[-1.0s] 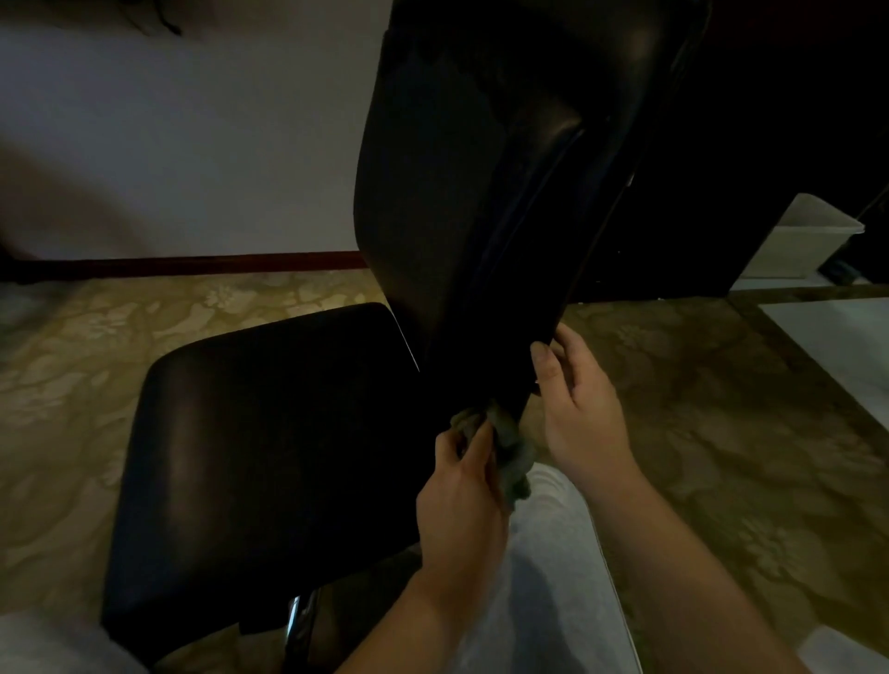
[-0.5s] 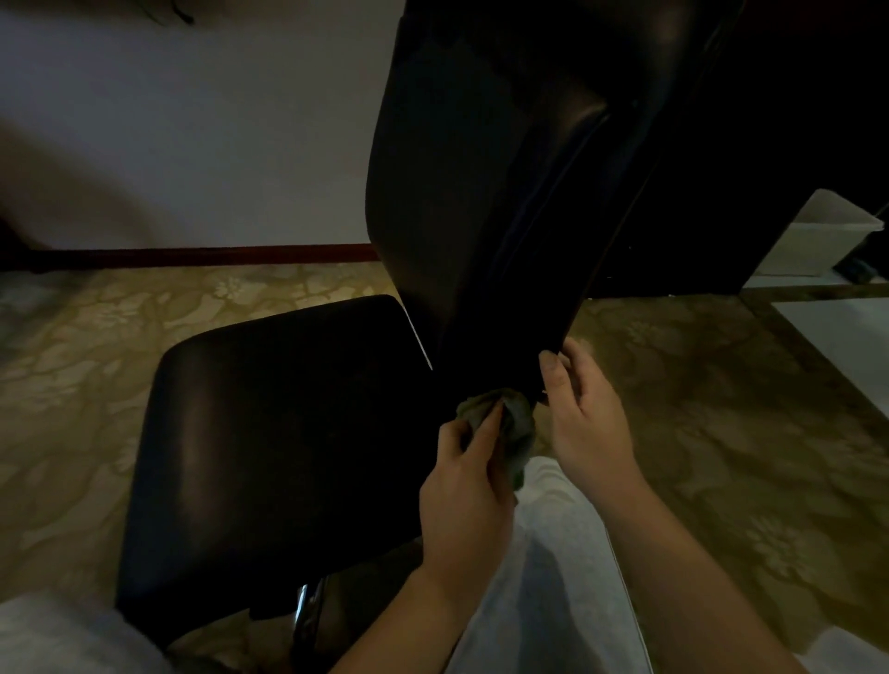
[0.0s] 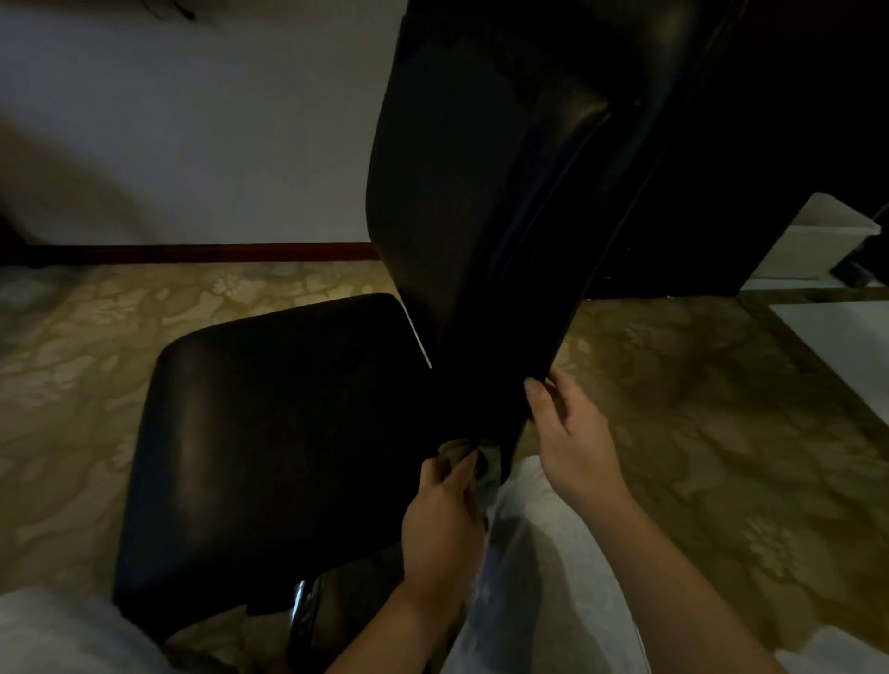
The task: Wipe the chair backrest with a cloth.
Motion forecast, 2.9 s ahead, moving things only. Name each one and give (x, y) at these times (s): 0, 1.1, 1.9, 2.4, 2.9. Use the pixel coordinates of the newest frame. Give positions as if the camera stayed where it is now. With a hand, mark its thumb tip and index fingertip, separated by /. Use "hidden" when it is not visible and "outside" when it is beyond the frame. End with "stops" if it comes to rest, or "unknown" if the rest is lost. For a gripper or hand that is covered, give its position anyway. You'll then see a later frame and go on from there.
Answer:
dark green cloth: (472, 463) (495, 440) (469, 481) (389, 473) (312, 401)
left hand: (466, 472)/(471, 438) (493, 466)/(495, 415) (467, 492)/(477, 470) (380, 484)/(396, 457) (300, 405)/(306, 387)
right hand: (532, 379)/(523, 357) (531, 379)/(527, 356) (530, 389)/(519, 374) (458, 482)/(472, 502) (344, 395)/(357, 404)

